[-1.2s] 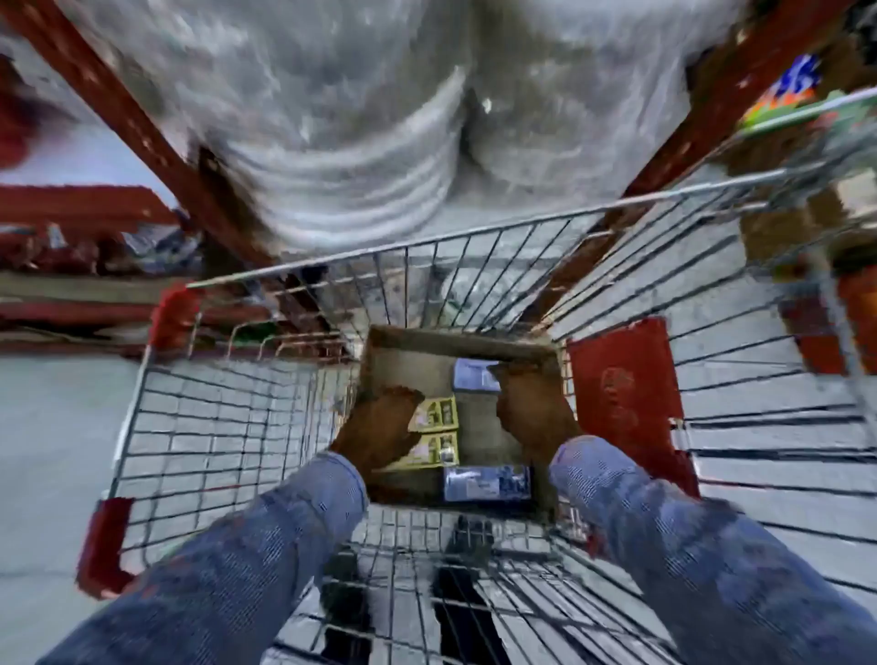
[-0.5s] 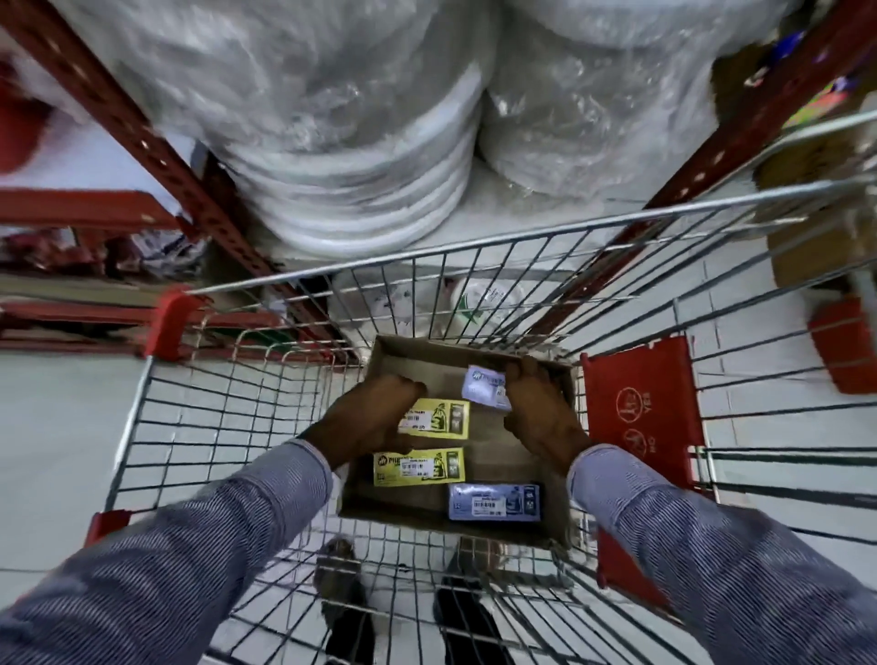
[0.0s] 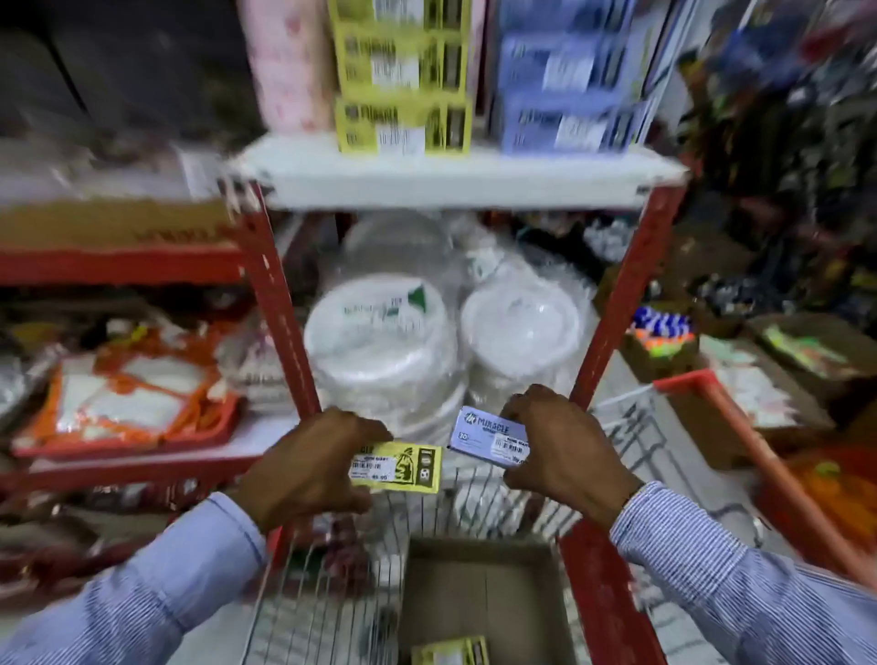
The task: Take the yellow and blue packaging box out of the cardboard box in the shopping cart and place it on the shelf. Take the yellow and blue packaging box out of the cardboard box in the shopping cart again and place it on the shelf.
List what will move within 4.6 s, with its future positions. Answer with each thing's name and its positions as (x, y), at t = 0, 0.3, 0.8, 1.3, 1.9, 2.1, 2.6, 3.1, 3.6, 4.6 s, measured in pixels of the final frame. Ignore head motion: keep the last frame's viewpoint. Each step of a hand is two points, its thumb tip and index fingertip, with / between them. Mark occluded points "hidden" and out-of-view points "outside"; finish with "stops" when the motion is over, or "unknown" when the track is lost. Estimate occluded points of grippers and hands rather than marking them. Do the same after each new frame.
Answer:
yellow packaging box: (391, 466) (361, 276) (412, 4) (415, 47) (414, 52) (411, 52) (403, 49) stops
blue packaging box: (499, 440) (537, 241) (597, 14) (573, 48) (574, 57) (574, 56) (584, 45) stops
yellow packaging box: (449, 654) (449, 654) (449, 654) (449, 654) (449, 654) (449, 654) (449, 654) (449, 654) (449, 654) (442, 519)
blue packaging box: outside outside outside outside outside outside outside outside outside (505, 555)
left hand: (378, 498)/(387, 454) (312, 326)/(344, 267) (403, 68)/outside (396, 80)/(406, 7) (389, 68)/(405, 13) (389, 74)/(405, 16) (462, 192)/(436, 60) (471, 516)/(462, 433) (463, 652)/(459, 597) (440, 545)/(433, 516)
right hand: (505, 478)/(505, 430) (548, 295)/(551, 227) (616, 52)/outside (586, 78)/(582, 5) (582, 83)/(574, 22) (585, 81)/(578, 24) (551, 178)/(601, 54) (536, 516)/(546, 444) (528, 647)/(518, 601) (527, 587)/(513, 539)

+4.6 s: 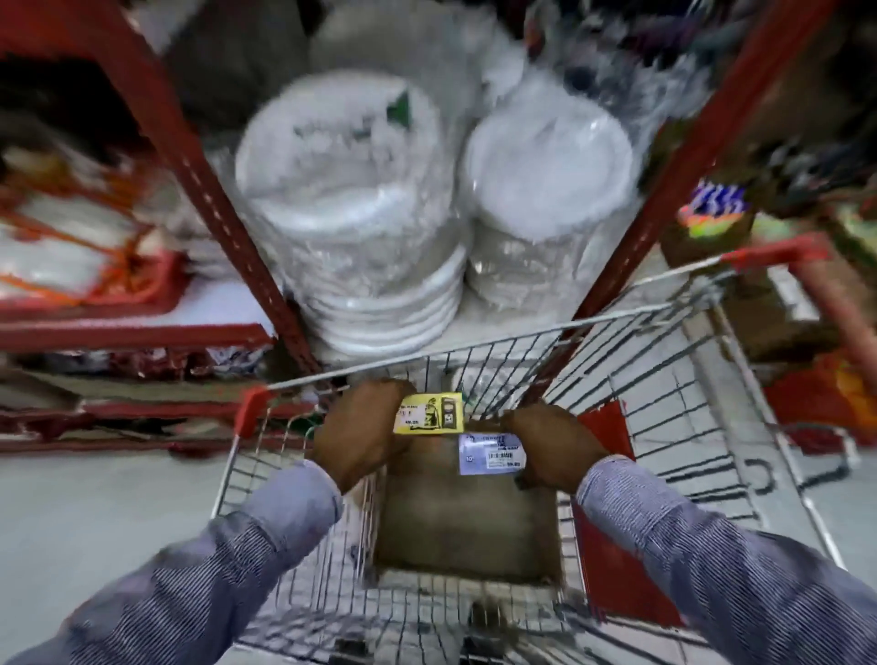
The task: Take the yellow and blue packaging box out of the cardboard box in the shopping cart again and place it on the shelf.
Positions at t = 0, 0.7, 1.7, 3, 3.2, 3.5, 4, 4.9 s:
yellow packaging box: (425, 413) hidden hidden outside stops
right hand: (517, 489)/(507, 437) outside unknown

